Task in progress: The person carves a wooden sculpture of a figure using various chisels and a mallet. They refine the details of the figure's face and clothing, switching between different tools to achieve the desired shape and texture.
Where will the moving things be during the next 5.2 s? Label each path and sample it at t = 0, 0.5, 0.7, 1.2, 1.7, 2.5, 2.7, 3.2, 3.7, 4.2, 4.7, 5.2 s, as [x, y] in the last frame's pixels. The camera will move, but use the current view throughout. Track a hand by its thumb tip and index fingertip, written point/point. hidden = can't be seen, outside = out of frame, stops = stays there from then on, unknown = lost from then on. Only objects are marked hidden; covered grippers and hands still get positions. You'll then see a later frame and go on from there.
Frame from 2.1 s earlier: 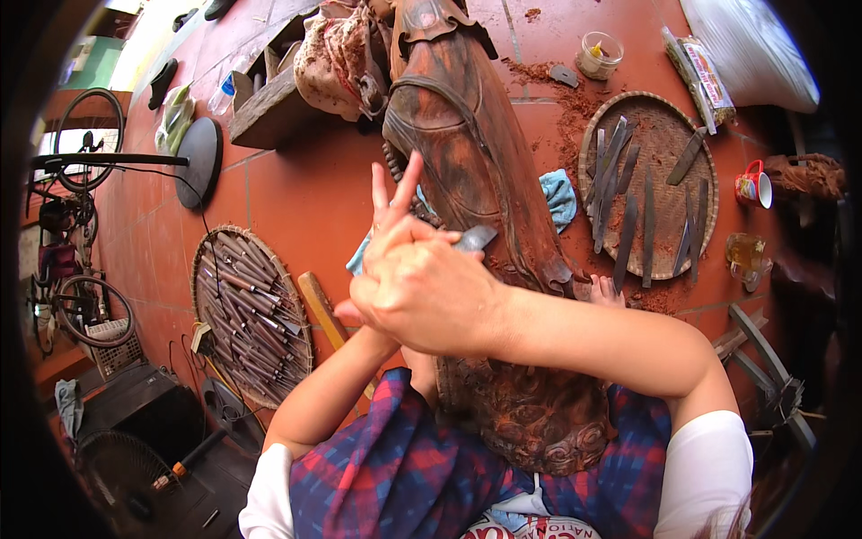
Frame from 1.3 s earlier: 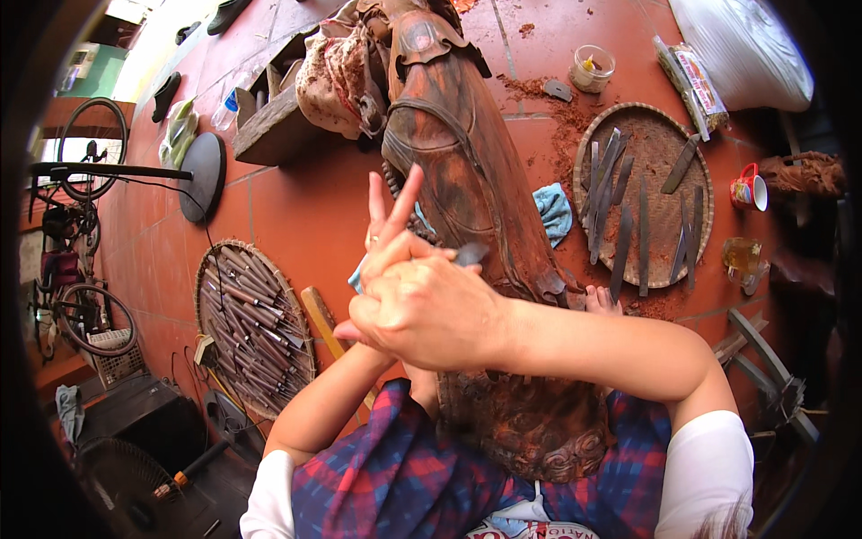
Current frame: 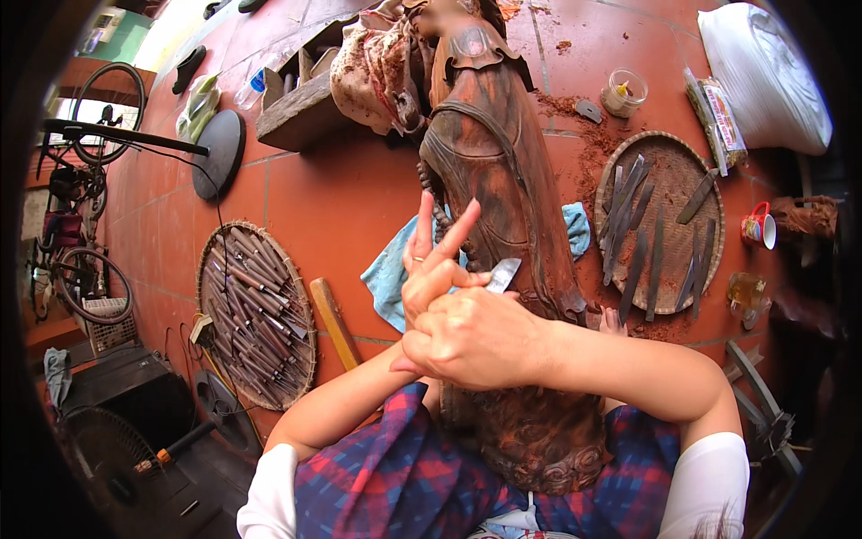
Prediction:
short flat steel scraper blade: [501, 278] [510, 316] [519, 307] [512, 269] [525, 285] [526, 290] [515, 265] [534, 297] [520, 342] [522, 327] [514, 272] [531, 291]
left hand: [502, 289]/[468, 280] [502, 333]/[486, 325] [508, 316]/[493, 312] [506, 297]/[513, 276] [515, 319]/[519, 291] [503, 327]/[513, 304] [503, 308]/[507, 272] [516, 342]/[531, 309] [515, 365]/[515, 352] [520, 348]/[516, 333] [489, 311]/[514, 272] [505, 339]/[529, 301]
right hand: [407, 365]/[434, 340] [419, 440]/[437, 394] [438, 427]/[470, 395] [452, 404]/[483, 371] [473, 417]/[516, 386] [489, 416]/[534, 387] [474, 398]/[523, 365] [501, 423]/[551, 388] [491, 499]/[498, 466] [475, 465]/[505, 436] [481, 410]/[519, 382] [503, 419]/[541, 397]

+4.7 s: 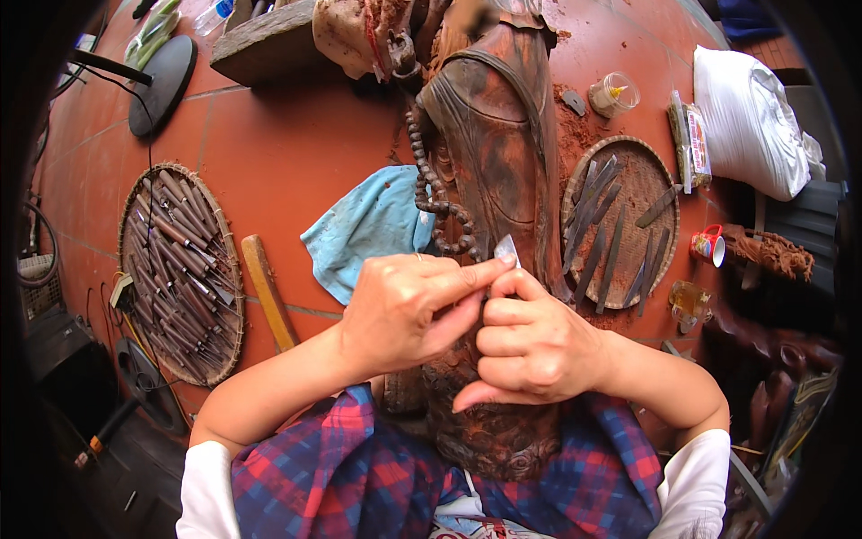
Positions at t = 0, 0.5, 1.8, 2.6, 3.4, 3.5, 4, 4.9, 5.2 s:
short flat steel scraper blade: [508, 255] [523, 277] [520, 260] [524, 275] [522, 270] [502, 292] [523, 256] [506, 297] [510, 295]
left hand: [470, 295]/[509, 255] [489, 326]/[521, 288] [480, 320]/[514, 271] [480, 333]/[515, 287] [482, 337]/[510, 279] [491, 350]/[506, 306] [503, 286]/[511, 260] [476, 314]/[491, 286] [478, 313]/[497, 282]
right hand: [463, 405]/[506, 375] [486, 414]/[527, 390] [480, 400]/[520, 376] [477, 411]/[506, 381] [441, 426]/[473, 388] [426, 433]/[448, 402] [439, 355]/[462, 355] [419, 385]/[440, 375] [431, 392]/[451, 382]

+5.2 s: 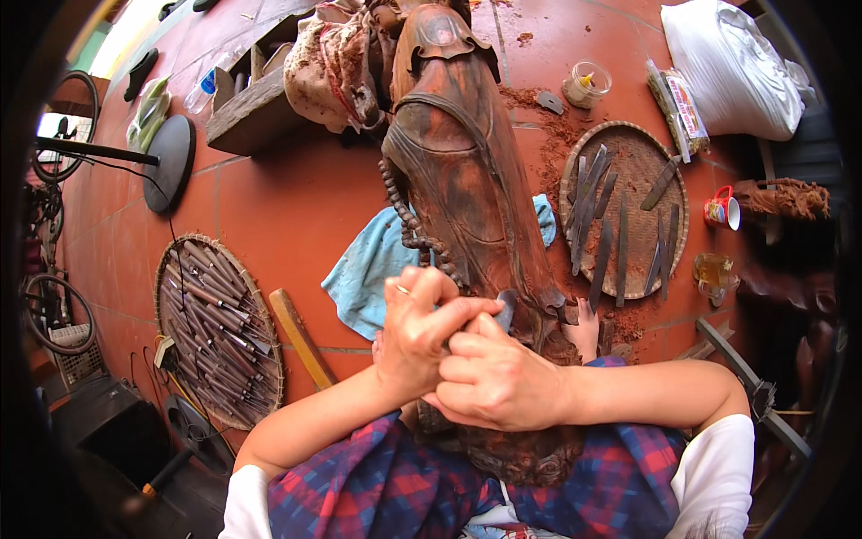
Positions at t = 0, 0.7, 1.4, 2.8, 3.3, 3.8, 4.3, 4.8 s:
short flat steel scraper blade: [504, 310] [476, 312] [498, 301] [492, 377] [579, 329] [623, 299] [647, 281] [636, 254]
left hand: [479, 331]/[489, 300] [499, 333]/[502, 306] [484, 322]/[489, 290] [454, 370]/[464, 329] [349, 421]/[352, 404] [361, 413]/[364, 393] [400, 392]/[397, 374] [410, 404]/[413, 394]
right hand: [440, 408]/[459, 398] [459, 429]/[490, 406] [427, 410]/[464, 389] [411, 496]/[429, 461] [606, 435]/[630, 413] [661, 368]/[640, 338] [638, 240]/[633, 229] [634, 274]/[641, 250]

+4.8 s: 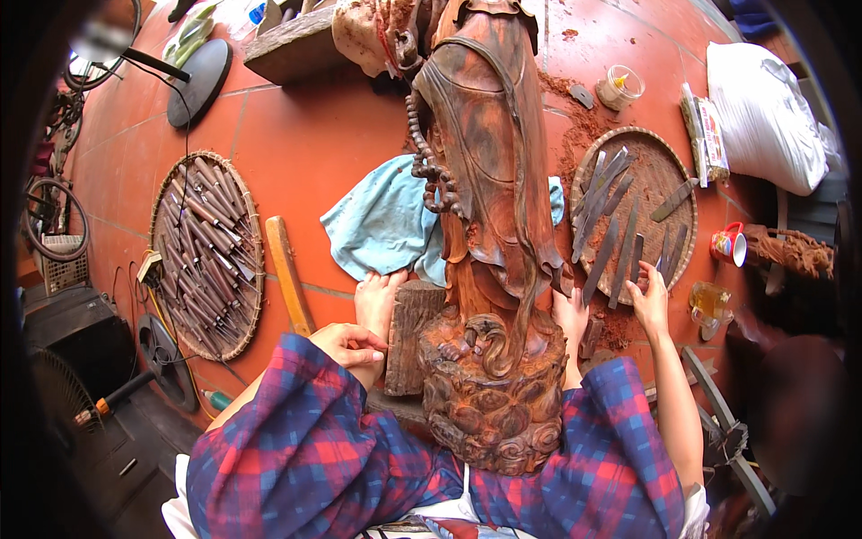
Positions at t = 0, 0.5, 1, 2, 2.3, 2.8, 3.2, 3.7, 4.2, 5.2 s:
long narrow pointed steel blade: [665, 253] [665, 253] [672, 267] [655, 280] [647, 268] stops
dark round-tipped steel scraper blade: [656, 276] [656, 276] [656, 276] [656, 276] [660, 277] [714, 236] [521, 218] [467, 284] hidden hidden
left hand: [379, 360]/[384, 352] [385, 353]/[389, 351] [376, 348]/[376, 349] [359, 346]/[363, 336] [370, 346]/[371, 335] [359, 313]/[358, 289] [516, 273]/[498, 262] [494, 276]/[475, 241] [493, 274]/[455, 166] [496, 274]/[486, 257]
right hand: [630, 284]/[641, 262] [619, 310]/[621, 304] [631, 290]/[628, 292] [637, 281]/[641, 289] [635, 276]/[643, 285] [682, 239]/[684, 228] [491, 191]/[510, 191] [401, 223]/[426, 265] [393, 218]/[426, 267] [401, 199]/[431, 253]

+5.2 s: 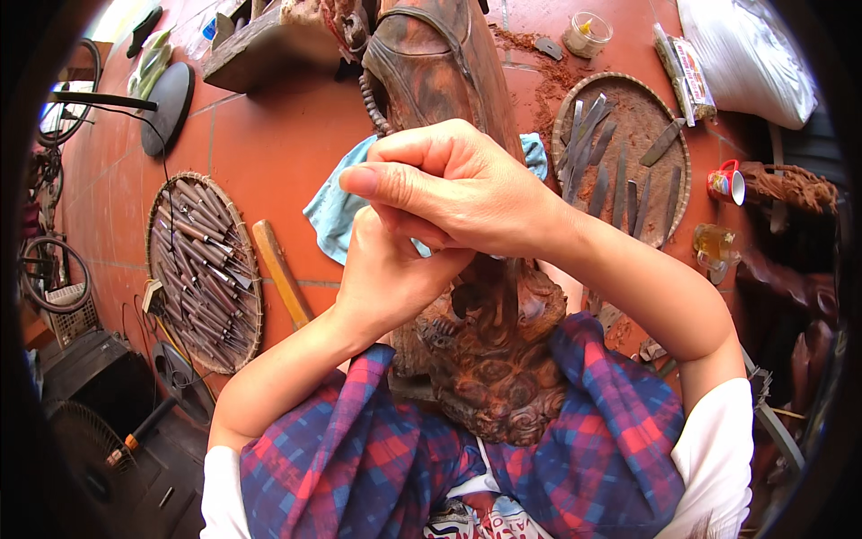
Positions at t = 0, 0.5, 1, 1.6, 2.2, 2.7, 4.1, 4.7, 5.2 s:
left hand: [473, 237]/[460, 221] [470, 244]/[453, 210] [471, 249]/[456, 211] [471, 246]/[454, 218] [439, 240]/[429, 178] [435, 235]/[423, 191] [474, 244]/[466, 223] [483, 237]/[475, 222] [484, 237]/[471, 215]
right hand: [344, 176]/[389, 225] [345, 202]/[388, 236] [355, 189]/[395, 237] [352, 185]/[385, 235] [345, 190]/[384, 222] [332, 185]/[377, 226] [364, 177]/[426, 240] [413, 149]/[453, 231] [462, 138]/[483, 221]

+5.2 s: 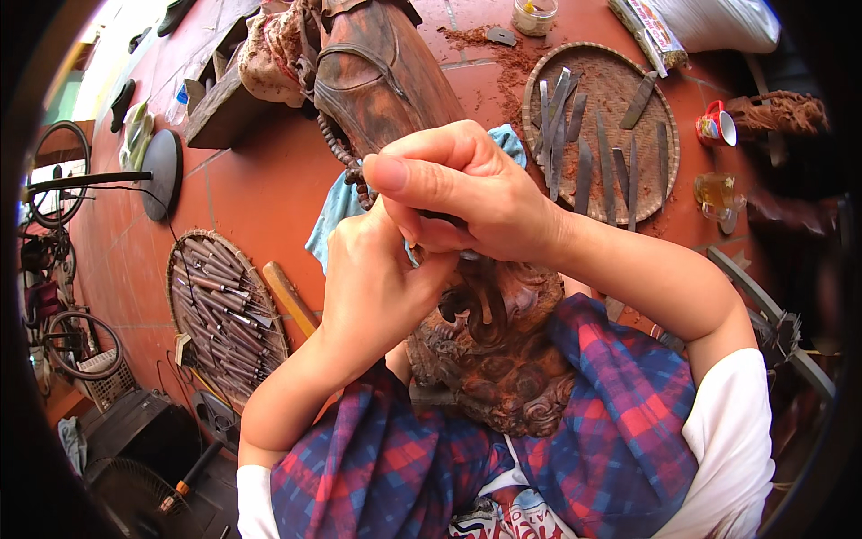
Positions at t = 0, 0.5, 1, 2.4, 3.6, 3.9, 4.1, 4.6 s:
dark round-tipped steel scraper blade: [442, 218] [459, 208] [438, 216] hidden hidden [430, 198] [429, 186] [435, 197]
left hand: [452, 242]/[434, 224] [452, 239]/[434, 223] [454, 248]/[436, 228] [432, 250]/[408, 231] [443, 242]/[422, 221] [452, 233]/[427, 209] [453, 230]/[427, 208] [454, 234]/[434, 212]
right hand: [369, 168]/[418, 233] [402, 152]/[446, 226] [351, 169]/[415, 237] [322, 171]/[359, 225] [353, 148]/[389, 221] [360, 135]/[385, 211] [368, 141]/[394, 205] [379, 112]/[398, 200]

